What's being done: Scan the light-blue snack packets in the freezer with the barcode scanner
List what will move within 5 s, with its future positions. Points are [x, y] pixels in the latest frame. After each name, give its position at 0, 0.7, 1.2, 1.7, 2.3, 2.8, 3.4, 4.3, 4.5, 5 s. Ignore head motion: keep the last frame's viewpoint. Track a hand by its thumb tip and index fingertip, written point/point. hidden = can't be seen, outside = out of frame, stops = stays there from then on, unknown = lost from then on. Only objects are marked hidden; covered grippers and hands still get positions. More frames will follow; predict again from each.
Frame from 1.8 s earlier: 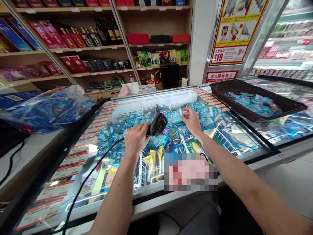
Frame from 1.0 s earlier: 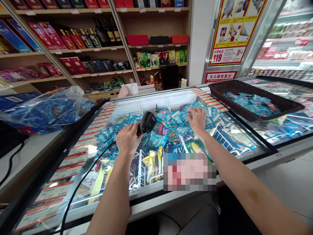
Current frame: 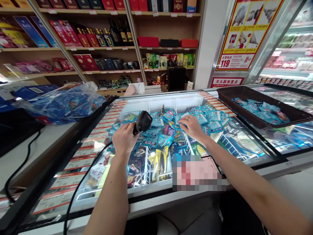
black corded barcode scanner: [142, 122] [140, 122] [141, 122] [143, 122] [157, 125] [170, 121] [173, 123] [166, 121] [165, 121] [149, 121]
light-blue snack packet: hidden [159, 122] [159, 122] [163, 120] [179, 119] [184, 117] [185, 116] [197, 112] [198, 114] hidden
left hand: [138, 131]/[136, 125] [135, 131]/[134, 125] [135, 131]/[134, 125] [137, 132]/[136, 125] [149, 132]/[150, 127] [163, 127]/[163, 121] [165, 130]/[166, 124] [160, 128]/[160, 123] [158, 128]/[158, 123] [143, 130]/[143, 124]
right hand: [181, 124]/[178, 123] [161, 130]/[162, 116] [162, 131]/[164, 117] [167, 126]/[165, 120] [186, 118]/[186, 118] [190, 116]/[188, 118] [191, 116]/[189, 118] [204, 112]/[204, 110] [202, 114]/[203, 112] [194, 117]/[194, 115]

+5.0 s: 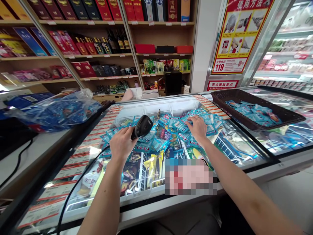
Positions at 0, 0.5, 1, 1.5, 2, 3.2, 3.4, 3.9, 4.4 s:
black corded barcode scanner: [142, 127] [133, 128] [133, 128] [133, 128] [134, 128] [155, 135] [158, 135] [159, 135] [148, 131]
light-blue snack packet: hidden hidden hidden [147, 138] [154, 130] [175, 123] [175, 123] [175, 122] [189, 117]
left hand: [136, 136]/[135, 130] [127, 137]/[126, 132] [127, 138]/[126, 132] [127, 138]/[126, 132] [128, 138]/[126, 132] [147, 142]/[149, 136] [149, 142]/[151, 136] [150, 142]/[152, 135] [141, 138]/[142, 132]
right hand: [187, 121]/[188, 120] [167, 133]/[167, 132] [148, 141]/[154, 133] [146, 145]/[153, 132] [152, 144]/[163, 135] [181, 124]/[183, 126] [181, 124]/[183, 126] [181, 123]/[183, 125] [195, 118]/[197, 113]

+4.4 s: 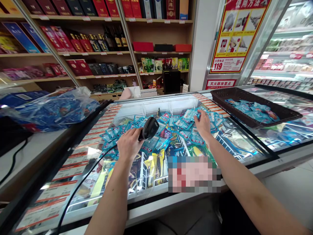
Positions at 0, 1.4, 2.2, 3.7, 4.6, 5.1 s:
black corded barcode scanner: [149, 129] [144, 127] [156, 133] [158, 133] [143, 128] [140, 127]
light-blue snack packet: hidden [161, 128] [173, 123] [175, 120] [185, 118] hidden
left hand: [143, 136]/[143, 130] [137, 136]/[137, 130] [147, 140]/[149, 134] [150, 139]/[152, 133] [137, 136]/[137, 129] [134, 136]/[133, 130]
right hand: [196, 116]/[198, 111] [164, 129]/[168, 130] [180, 124]/[179, 117] [182, 121]/[182, 112] [188, 118]/[189, 114] [166, 140]/[161, 135]

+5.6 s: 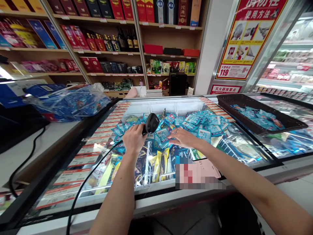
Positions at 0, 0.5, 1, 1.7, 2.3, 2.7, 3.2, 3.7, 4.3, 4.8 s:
black corded barcode scanner: [151, 124] [154, 125] [161, 128] [167, 131] [172, 133] [172, 132] [172, 132] [147, 123] [138, 124] [131, 123]
light-blue snack packet: [163, 135] [170, 130] [181, 125] [186, 120] [186, 121] [185, 121] [186, 122] [184, 123] [190, 120] hidden
left hand: [145, 131]/[145, 126] [148, 133]/[147, 128] [153, 134]/[154, 129] [158, 136]/[161, 130] [164, 137]/[166, 132] [164, 138]/[166, 131] [164, 137]/[166, 131] [142, 131]/[140, 125] [133, 132]/[131, 127] [127, 131]/[124, 125]
right hand: [170, 143]/[168, 139] [171, 138]/[174, 126] [186, 128]/[184, 121] [194, 122]/[192, 115] [193, 122]/[191, 115] [193, 122]/[191, 116] [193, 122]/[191, 115] [189, 123]/[189, 118] [190, 123]/[192, 121] [163, 125]/[162, 121]

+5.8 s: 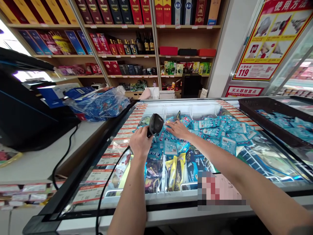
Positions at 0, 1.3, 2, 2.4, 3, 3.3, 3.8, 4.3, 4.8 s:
black corded barcode scanner: [155, 125] [172, 131] [177, 136] [178, 137] [178, 136] [175, 132] [169, 129] [169, 129] [172, 130]
light-blue snack packet: [167, 129] [191, 129] [193, 127] [192, 127] [194, 128] [200, 125] [204, 128] hidden hidden
light-blue snack packet: [171, 148] [171, 148] [171, 148] [171, 148] [171, 148] [171, 148] [171, 148] [181, 163] [195, 144]
left hand: [151, 134]/[149, 128] [165, 138]/[166, 132] [170, 142]/[171, 135] [170, 142]/[171, 136] [171, 142]/[172, 136] [167, 138]/[168, 133] [163, 137]/[163, 130] [162, 138]/[162, 131] [165, 138]/[165, 132]
right hand: [167, 129]/[165, 124] [197, 128]/[194, 120] [197, 125]/[192, 120] [196, 125]/[191, 120] [198, 125]/[192, 121] [205, 123]/[201, 118] [202, 127]/[200, 126] [174, 154]/[180, 145] [193, 135]/[192, 130]

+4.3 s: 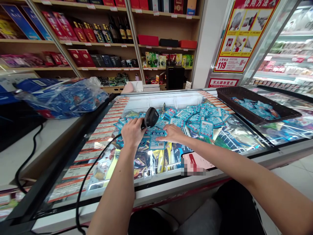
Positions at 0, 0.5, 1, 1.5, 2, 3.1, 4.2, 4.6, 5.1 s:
black corded barcode scanner: [150, 118] [154, 118] [158, 122] [162, 126] [163, 127] [162, 126] [158, 127] stops
light-blue snack packet: [157, 141] [168, 123] [176, 114] [176, 117] [176, 117] [177, 116] hidden hidden hidden
light-blue snack packet: hidden hidden hidden hidden hidden hidden [158, 118] [166, 115] [172, 115]
left hand: [144, 127]/[144, 120] [147, 127]/[147, 121] [150, 129]/[151, 123] [154, 131]/[155, 125] [155, 132]/[157, 127] [153, 131]/[156, 125] [149, 133]/[151, 127] [149, 132]/[150, 127] [151, 133]/[153, 128]
right hand: [157, 140]/[163, 132] [173, 121]/[173, 117] [180, 117]/[183, 117] [180, 119]/[184, 119] [179, 119]/[185, 120] [180, 118]/[184, 117] [161, 123]/[160, 118] [165, 115]/[169, 113] [173, 118]/[178, 116]

